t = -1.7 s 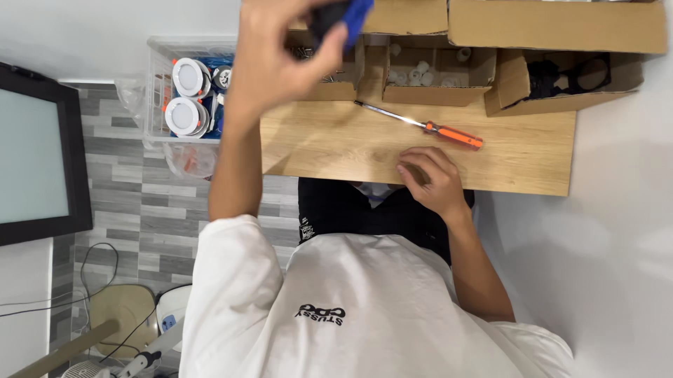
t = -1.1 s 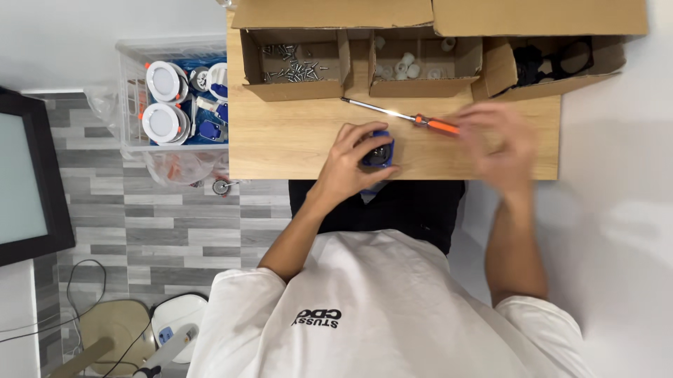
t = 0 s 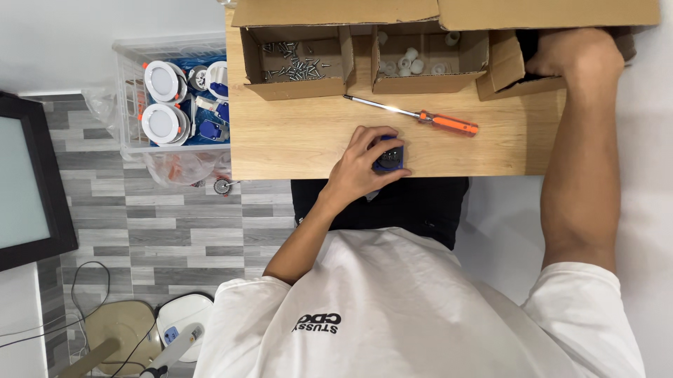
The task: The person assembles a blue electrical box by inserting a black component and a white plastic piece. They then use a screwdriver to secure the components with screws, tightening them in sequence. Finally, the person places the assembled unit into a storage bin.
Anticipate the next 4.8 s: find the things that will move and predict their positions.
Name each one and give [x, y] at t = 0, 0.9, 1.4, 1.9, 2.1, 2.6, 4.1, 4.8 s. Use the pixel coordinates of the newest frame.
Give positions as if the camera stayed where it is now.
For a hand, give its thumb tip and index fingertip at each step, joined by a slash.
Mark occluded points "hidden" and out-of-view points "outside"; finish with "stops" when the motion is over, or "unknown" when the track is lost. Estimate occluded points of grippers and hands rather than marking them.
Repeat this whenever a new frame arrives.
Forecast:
black ring gasket: hidden hidden [460, 145] [424, 139] [416, 143] [392, 141] [393, 145] [393, 148]
left hand: [410, 172]/[403, 143] [407, 177]/[398, 143] [396, 159]/[386, 136] [404, 167]/[395, 131] [398, 163]/[389, 130] [382, 156]/[390, 155] [384, 155]/[390, 155] [381, 160]/[387, 162]
right hand: [529, 72]/[541, 50] [573, 51]/[563, 40] [475, 139]/[478, 133] [439, 147]/[446, 133] [430, 151]/[438, 133] [409, 153]/[410, 145] [407, 154]/[404, 153] [403, 158]/[403, 161]

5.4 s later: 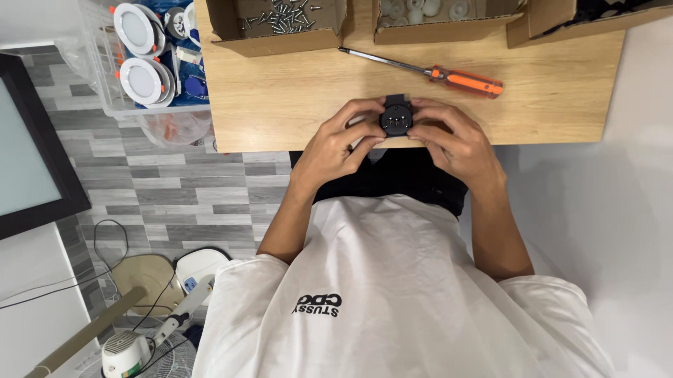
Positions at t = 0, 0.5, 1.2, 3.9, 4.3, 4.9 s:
blue socket with black core: [396, 119] [395, 122] [397, 127] [334, 108] [341, 122] [386, 128]
black ring gasket: [396, 117] [395, 120] [397, 127] [333, 109] hidden hidden
white square housing box: hidden hidden hidden [443, 25] [383, 122] [385, 135]
left hand: [382, 135]/[386, 137] [393, 145]/[381, 118] [391, 143]/[388, 124] [322, 125]/[321, 86] [352, 150]/[337, 106] [401, 150]/[395, 111]
right hand: [409, 130]/[409, 130] [409, 134]/[406, 136] [417, 120]/[415, 115] outside [392, 113]/[390, 98] [409, 104]/[410, 93]

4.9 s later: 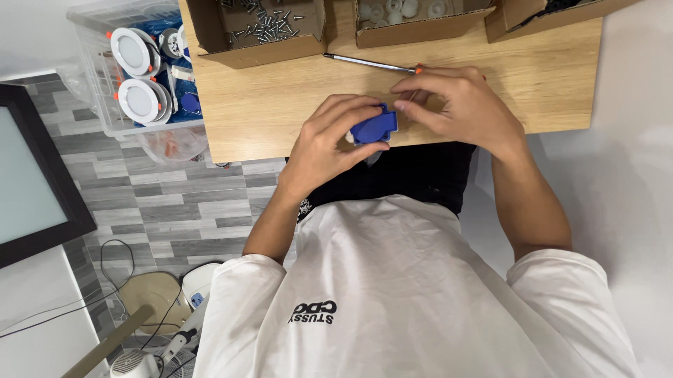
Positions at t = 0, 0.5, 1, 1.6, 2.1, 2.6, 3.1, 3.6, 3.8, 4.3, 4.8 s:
blue socket with black core: [373, 127] [373, 128] [371, 125] [373, 125] [374, 124] [374, 126] [368, 129] [371, 132] [373, 135] [379, 141] [379, 147]
white square housing box: [373, 134] [373, 135] [367, 123] [369, 128] [370, 128] [369, 130] [365, 131] [370, 133] [371, 136] [379, 140] [378, 150]
small white plastic plug: hidden hidden hidden hidden hidden hidden [416, 100] [404, 125] [403, 128] [406, 127] hidden
left hand: [389, 148]/[380, 110] [391, 153]/[380, 113] [381, 141]/[382, 112] [383, 141]/[378, 115] [389, 142]/[382, 112] [387, 143]/[381, 114] [384, 147]/[373, 117] [388, 151]/[378, 121] [390, 155]/[381, 124] [397, 158]/[388, 132] [394, 174]/[390, 134]
right hand: [395, 103]/[395, 92] [398, 107]/[398, 94] [385, 131]/[380, 109] [391, 30]/[388, 14] outside/[401, 12] unknown

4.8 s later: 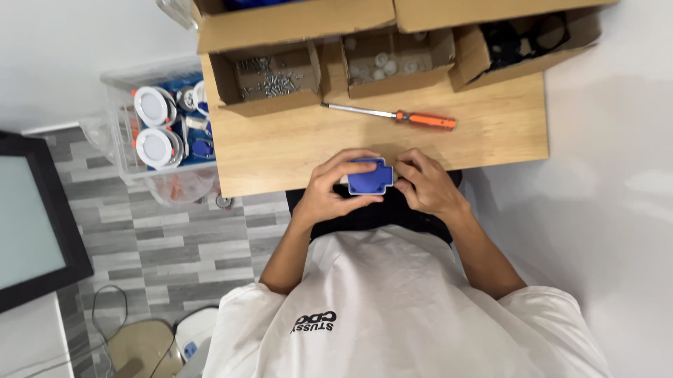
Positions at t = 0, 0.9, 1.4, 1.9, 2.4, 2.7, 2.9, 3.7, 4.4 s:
blue socket with black core: [369, 176] [371, 171] [371, 173] [366, 162] stops
white square housing box: [368, 178] [370, 173] [368, 175] [365, 164] stops
orange-handled screwdriver: [400, 116] [400, 116] [400, 116] [400, 116] [402, 118] [377, 81] [331, 68] [372, 77] [425, 130]
small metal screw: hidden hidden hidden hidden hidden hidden hidden [275, 73] [309, 139]
left hand: [383, 198]/[377, 165] [387, 192]/[380, 156] [386, 194]/[379, 158] [383, 184]/[375, 152] [379, 174]/[373, 146] [378, 174]/[370, 148] [379, 173]/[371, 147] [367, 174]/[354, 141] [319, 139]/[320, 129]
right hand: [394, 182]/[393, 167] [395, 164]/[396, 155] [393, 177]/[401, 166] [400, 155]/[403, 159] [423, 125]/[436, 114] [419, 93]/[431, 79] [361, 77]/[370, 64] [420, 84]/[440, 71] [490, 131]/[505, 109]

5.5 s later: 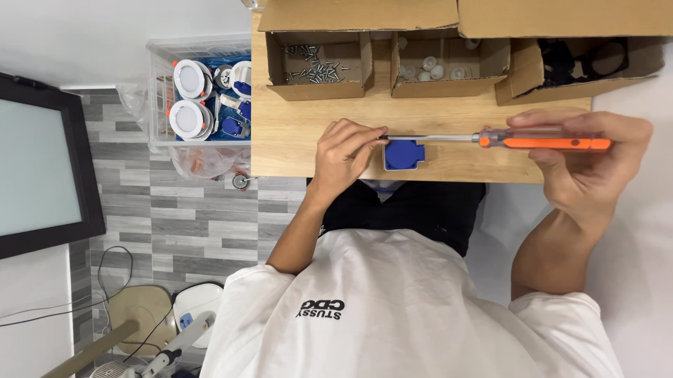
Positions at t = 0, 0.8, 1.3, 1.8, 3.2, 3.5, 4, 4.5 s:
orange-handled screwdriver: [485, 139] [483, 114] [449, 125] [448, 117] [447, 128] [449, 127] [443, 133] [442, 129]
small metal screw: [382, 138] [428, 145] [424, 145] [424, 144] hidden hidden hidden hidden
left hand: [382, 138]/[385, 131] [422, 179]/[405, 133] stops
right hand: [534, 145]/[580, 123] [530, 95]/[560, 48] [471, 115]/[473, 69] [438, 121]/[460, 65] [452, 128]/[463, 89] [415, 137]/[470, 102] [452, 133]/[449, 91] [437, 131]/[436, 87]

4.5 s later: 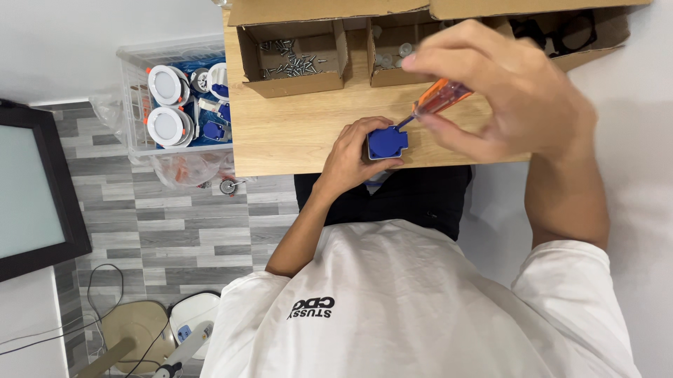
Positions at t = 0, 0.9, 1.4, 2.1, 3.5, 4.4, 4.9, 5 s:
orange-handled screwdriver: [420, 110] [417, 111] [414, 109] [413, 110] [410, 111] [409, 115] [436, 71] [403, 56]
right hand: [414, 112]/[409, 66] [439, 110]/[415, 68] [389, 116]/[405, 67] [400, 121]/[409, 69] [404, 123]/[409, 73] [410, 129]/[429, 96] [477, 76]/[482, 45] [440, 59]/[460, 25]

